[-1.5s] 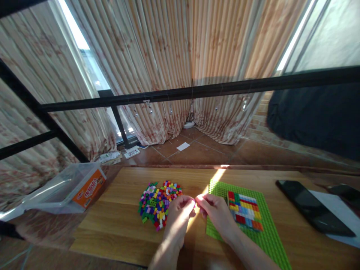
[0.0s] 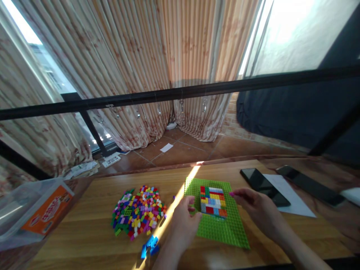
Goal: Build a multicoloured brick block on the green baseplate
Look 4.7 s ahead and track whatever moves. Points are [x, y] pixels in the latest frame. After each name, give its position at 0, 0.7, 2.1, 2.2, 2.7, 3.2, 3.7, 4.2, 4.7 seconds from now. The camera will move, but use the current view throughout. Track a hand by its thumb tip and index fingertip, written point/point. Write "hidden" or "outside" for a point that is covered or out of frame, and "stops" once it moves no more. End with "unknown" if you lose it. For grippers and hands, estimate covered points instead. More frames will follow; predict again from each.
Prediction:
magenta brick: [232, 194] [228, 196] [226, 204] [226, 204] [225, 203] [226, 204] [228, 206] [227, 206] [224, 207]
left hand: [198, 215]/[196, 199] [206, 221]/[199, 196] [223, 233]/[221, 206] [224, 233]/[221, 206] [224, 232]/[221, 205] [225, 232]/[222, 205] [227, 234]/[223, 205] [227, 234]/[224, 206] [218, 219]/[219, 207]
right hand: [233, 196]/[231, 197] [227, 197]/[226, 201] [227, 209]/[228, 213] [227, 208]/[228, 212] [225, 207]/[225, 210] [222, 200]/[224, 207] [223, 201]/[225, 207] [222, 201]/[225, 208] [233, 193]/[233, 195]

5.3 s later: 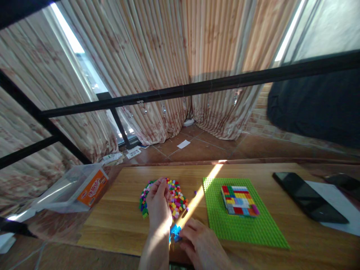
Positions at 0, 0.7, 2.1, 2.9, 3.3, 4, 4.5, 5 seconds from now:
blue brick: hidden [203, 209] [250, 204] [251, 206] [251, 206] [254, 208] stops
left hand: [168, 180]/[166, 183] [201, 197]/[202, 199] [250, 207]/[253, 210] [250, 212]/[257, 213] [250, 213]/[258, 213] [186, 187]/[187, 185] [166, 186]/[168, 186] [152, 186]/[155, 187]
right hand: [185, 244]/[178, 241] [205, 214]/[201, 214] [260, 200]/[255, 205] [247, 196]/[249, 209] [247, 198]/[248, 208] [261, 191]/[257, 197] [188, 234]/[181, 233] [180, 232]/[177, 222]

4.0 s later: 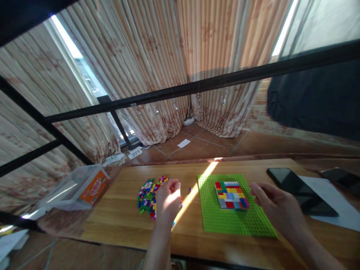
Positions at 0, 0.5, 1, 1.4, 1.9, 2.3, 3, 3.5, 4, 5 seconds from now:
blue brick: hidden hidden hidden [182, 220] [206, 189] [214, 191] [187, 216] hidden hidden hidden
left hand: [178, 184]/[180, 182] [159, 184]/[162, 184] [147, 184]/[150, 185] [157, 187]/[160, 188] [172, 190]/[175, 190] [169, 200]/[172, 199] [168, 201]/[172, 198] [166, 202]/[171, 198] [174, 204]/[178, 202] [178, 202]/[181, 204]
right hand: [249, 187]/[247, 193] [181, 229]/[174, 228] [174, 227]/[172, 218] [182, 221]/[182, 222] [207, 192]/[204, 189] [215, 195]/[209, 192] [190, 217]/[185, 218] [185, 212]/[180, 210] [188, 210]/[180, 207] [187, 204]/[181, 205]

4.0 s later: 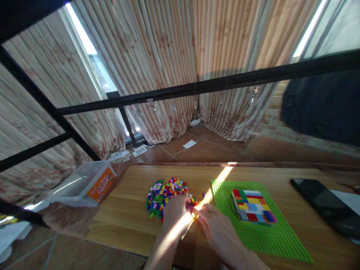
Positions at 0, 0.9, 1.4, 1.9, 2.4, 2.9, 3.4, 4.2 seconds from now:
blue brick: hidden hidden hidden [239, 189] [265, 203] [256, 207] [263, 199] [251, 203]
magenta brick: hidden hidden hidden hidden [230, 206] [243, 212] [241, 211] [248, 213]
right hand: [202, 217]/[193, 213] [200, 210]/[193, 210] [201, 208]/[194, 207] [243, 194]/[237, 191] [269, 204]/[263, 206] [262, 210]/[257, 212] [267, 200]/[264, 199] [255, 203]/[255, 197]

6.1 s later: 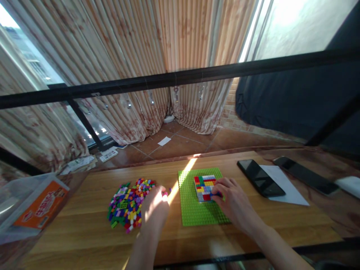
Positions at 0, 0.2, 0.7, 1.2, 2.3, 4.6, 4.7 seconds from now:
left hand: [163, 195]/[167, 195] [158, 198]/[160, 197] [168, 197]/[168, 192] [210, 210]/[215, 194] [218, 222]/[210, 196] [143, 235]/[149, 221] [144, 239]/[150, 224]
right hand: [214, 196]/[213, 196] [212, 196]/[212, 198] [215, 193]/[215, 195] [215, 195]/[217, 198] [219, 194]/[218, 188] unknown

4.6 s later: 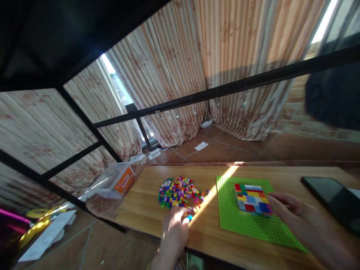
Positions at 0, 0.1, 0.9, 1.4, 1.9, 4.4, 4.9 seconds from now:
blue brick: [190, 218] [189, 218] [248, 201] [254, 198] [258, 203] stops
left hand: [185, 219]/[189, 211] [185, 223]/[190, 213] [248, 204]/[251, 201] [255, 200]/[258, 203] [253, 200]/[259, 208] [182, 229]/[184, 226] [197, 200]/[196, 197]

